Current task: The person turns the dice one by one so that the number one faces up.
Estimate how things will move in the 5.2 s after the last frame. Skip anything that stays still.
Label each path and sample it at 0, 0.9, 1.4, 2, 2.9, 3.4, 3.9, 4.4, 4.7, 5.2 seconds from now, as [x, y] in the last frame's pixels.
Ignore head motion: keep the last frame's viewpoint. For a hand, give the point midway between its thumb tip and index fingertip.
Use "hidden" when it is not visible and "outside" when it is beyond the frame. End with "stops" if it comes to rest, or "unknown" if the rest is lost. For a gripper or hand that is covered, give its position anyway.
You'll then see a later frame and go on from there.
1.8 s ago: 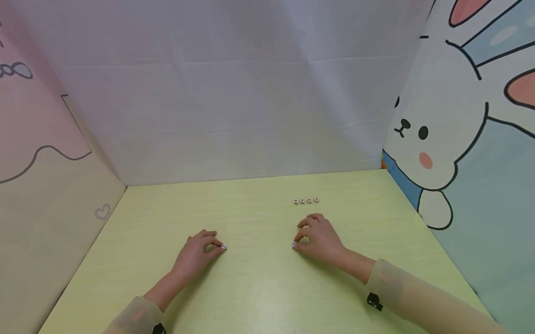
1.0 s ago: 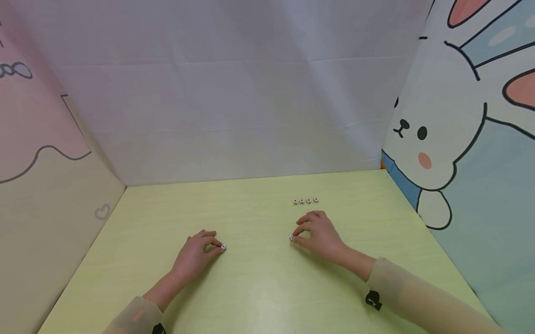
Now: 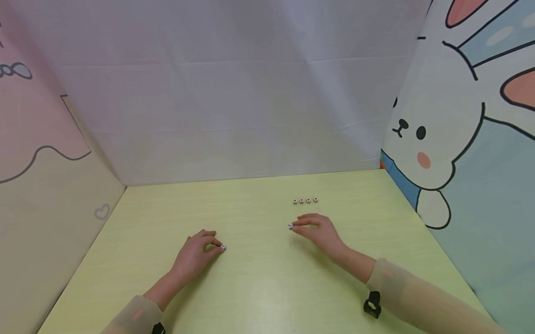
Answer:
small white die: [290, 226] [291, 245] [292, 245] [293, 244] [293, 244] [292, 244] [292, 227] [291, 213] [289, 227] [290, 242]
right hand: [291, 228] [292, 245] [294, 247] [295, 243] [293, 245] [293, 244] [292, 229] [292, 215] [290, 228] [291, 243]

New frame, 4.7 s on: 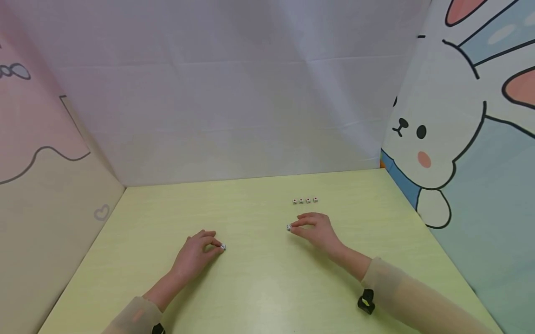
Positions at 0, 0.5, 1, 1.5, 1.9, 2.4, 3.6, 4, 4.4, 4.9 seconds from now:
small white die: [289, 227] [290, 243] [292, 241] [296, 240] [294, 241] hidden [297, 240] stops
right hand: [290, 228] [291, 244] [294, 243] stops

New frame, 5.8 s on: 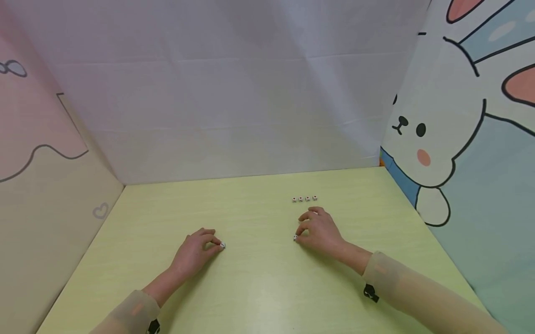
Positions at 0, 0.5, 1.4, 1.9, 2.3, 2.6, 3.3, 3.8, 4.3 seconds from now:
small white die: [295, 238] [295, 238] [294, 217] [292, 230] [293, 234] [295, 235] [296, 235] [295, 235] [302, 231]
right hand: [296, 239] [295, 239] [294, 219] [294, 232] [295, 237] [296, 237] [297, 236] [296, 237] [302, 232]

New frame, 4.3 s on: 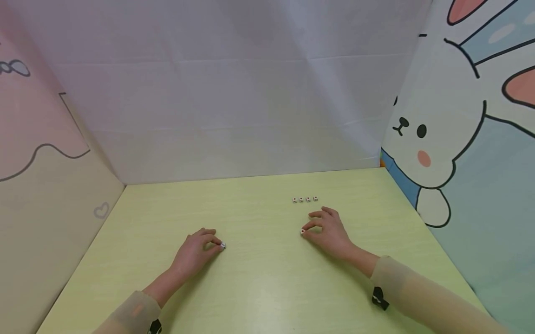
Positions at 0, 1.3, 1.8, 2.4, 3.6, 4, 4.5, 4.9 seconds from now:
small white die: [303, 232] [324, 199] stops
small white die: [223, 245] [223, 245] [223, 245] [224, 246] [256, 234] [266, 234] stops
left hand: [221, 247] [220, 247] [220, 247] [220, 247] [253, 235] [264, 236] stops
right hand: [303, 233] [323, 197] stops

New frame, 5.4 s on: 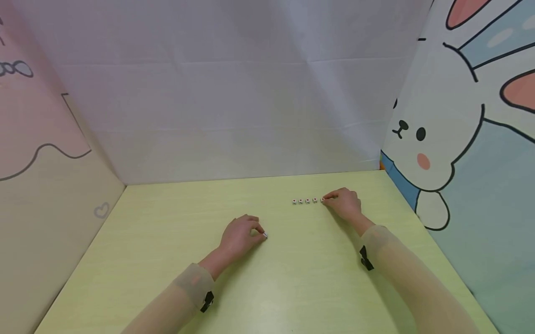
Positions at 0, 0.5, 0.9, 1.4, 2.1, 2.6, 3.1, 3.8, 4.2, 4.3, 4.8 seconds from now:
small white die: [265, 235] [270, 217] [270, 228] [268, 231] [266, 230] [266, 230] [266, 231] [271, 225] [270, 219] [269, 223] [268, 231]
left hand: [263, 236] [266, 220] [265, 229] [263, 233] [262, 231] [263, 230] [264, 233] [267, 227] [267, 223] [266, 225] [264, 232]

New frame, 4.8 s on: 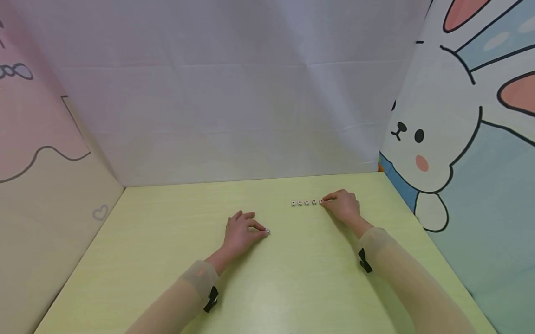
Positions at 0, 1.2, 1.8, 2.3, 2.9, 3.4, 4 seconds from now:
small white die: [267, 232] [263, 230] [263, 231] [263, 230] [264, 230] [263, 231] [269, 217]
left hand: [264, 233] [259, 233] [258, 232] [259, 232] [260, 232] [260, 231] [266, 220]

